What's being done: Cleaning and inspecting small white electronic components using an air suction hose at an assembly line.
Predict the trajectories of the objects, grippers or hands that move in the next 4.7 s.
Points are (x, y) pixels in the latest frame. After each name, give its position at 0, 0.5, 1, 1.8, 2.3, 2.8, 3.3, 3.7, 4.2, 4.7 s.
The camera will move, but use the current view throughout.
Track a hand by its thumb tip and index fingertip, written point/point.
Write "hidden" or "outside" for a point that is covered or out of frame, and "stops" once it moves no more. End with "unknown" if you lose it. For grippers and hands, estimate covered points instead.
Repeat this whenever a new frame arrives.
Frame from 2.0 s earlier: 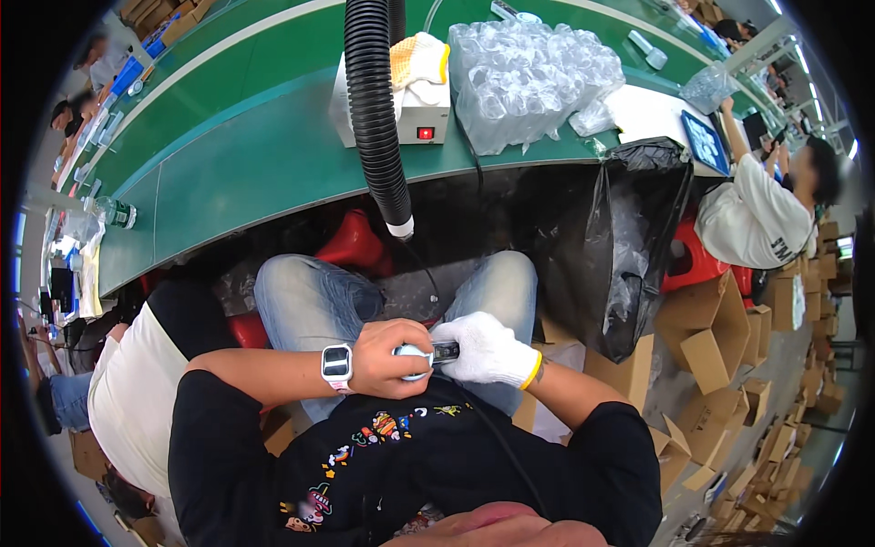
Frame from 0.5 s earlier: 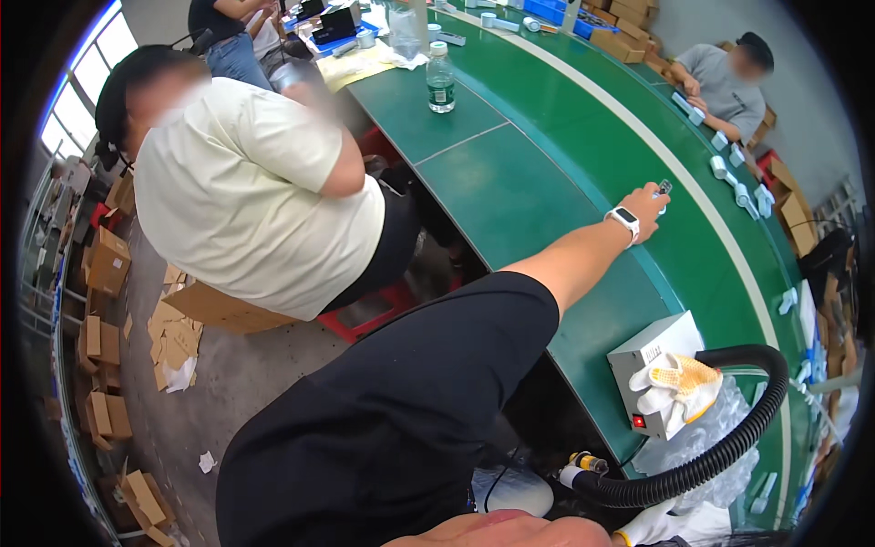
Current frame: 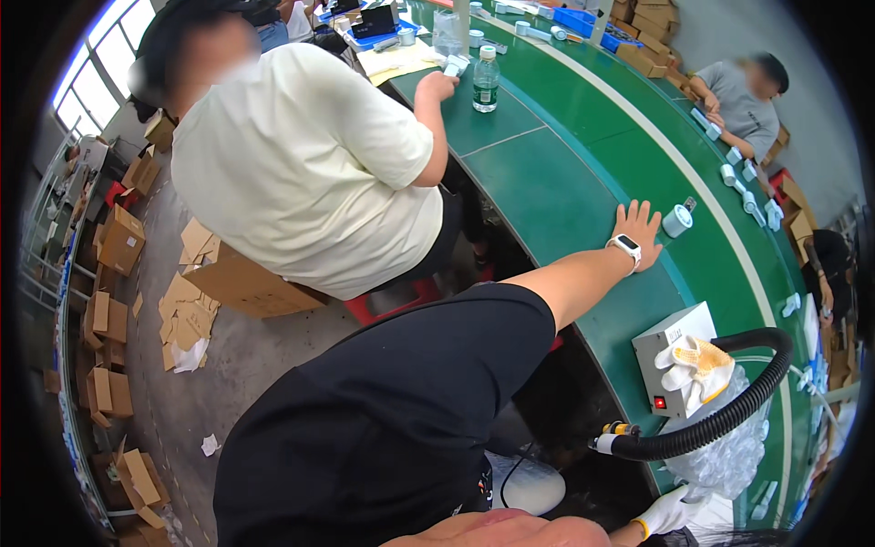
clear plastic tube cap: hidden hidden hidden hidden hidden (553, 456) (569, 413) (566, 425) (549, 416) (548, 418)
small clear plastic wrapper: hidden hidden hidden hidden hidden (552, 460) (572, 415) (568, 426) (572, 522) hidden
left hand: (659, 247)/(656, 210) (660, 248)/(650, 220) (659, 246)/(648, 220) (657, 245)/(647, 220) (658, 250)/(654, 224) (564, 406)/(576, 402) (572, 389)/(579, 395) (567, 433)/(578, 421) (575, 388)/(581, 394) (577, 394)/(582, 396)
right hand: (694, 487)/(712, 494) (695, 493)/(715, 500) (694, 487)/(712, 497) (702, 490)/(714, 497) (704, 501)/(702, 498) (554, 476)/(567, 464) (555, 408)/(579, 402) (550, 421)/(569, 417) (567, 524)/(571, 514) (585, 537)/(593, 543)

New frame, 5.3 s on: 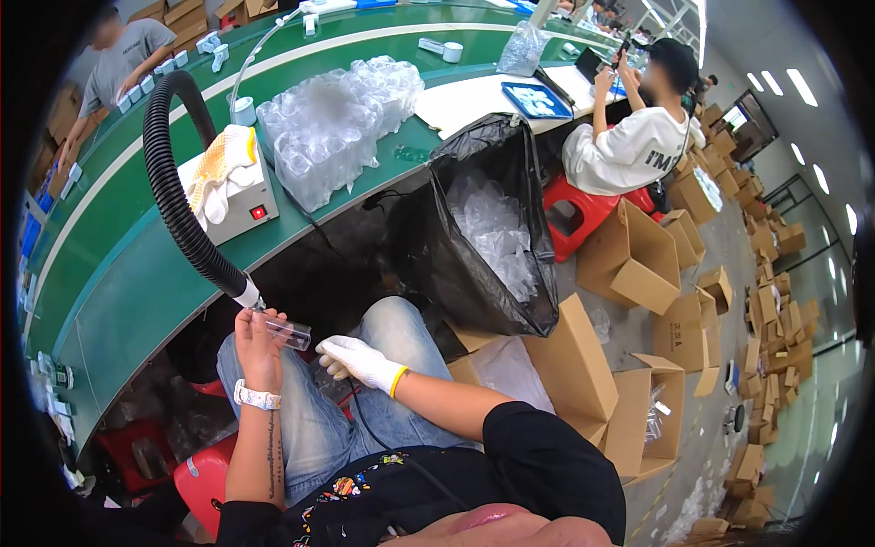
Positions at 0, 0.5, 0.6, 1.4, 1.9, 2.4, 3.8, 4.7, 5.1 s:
left hand: (255, 312)/(258, 310) (352, 371)/(346, 355) (352, 379)/(350, 364) (356, 392)/(359, 379) (347, 371)/(342, 348) (338, 375)/(345, 354) (344, 386)/(346, 360) (347, 396)/(347, 369) (350, 396)/(349, 370)
right hand: (324, 343)/(320, 351) (343, 334)/(326, 350) (339, 337)/(324, 350) (337, 343)/(331, 358) (339, 328)/(332, 342) (336, 334)/(332, 350) (335, 347)/(328, 355) stops

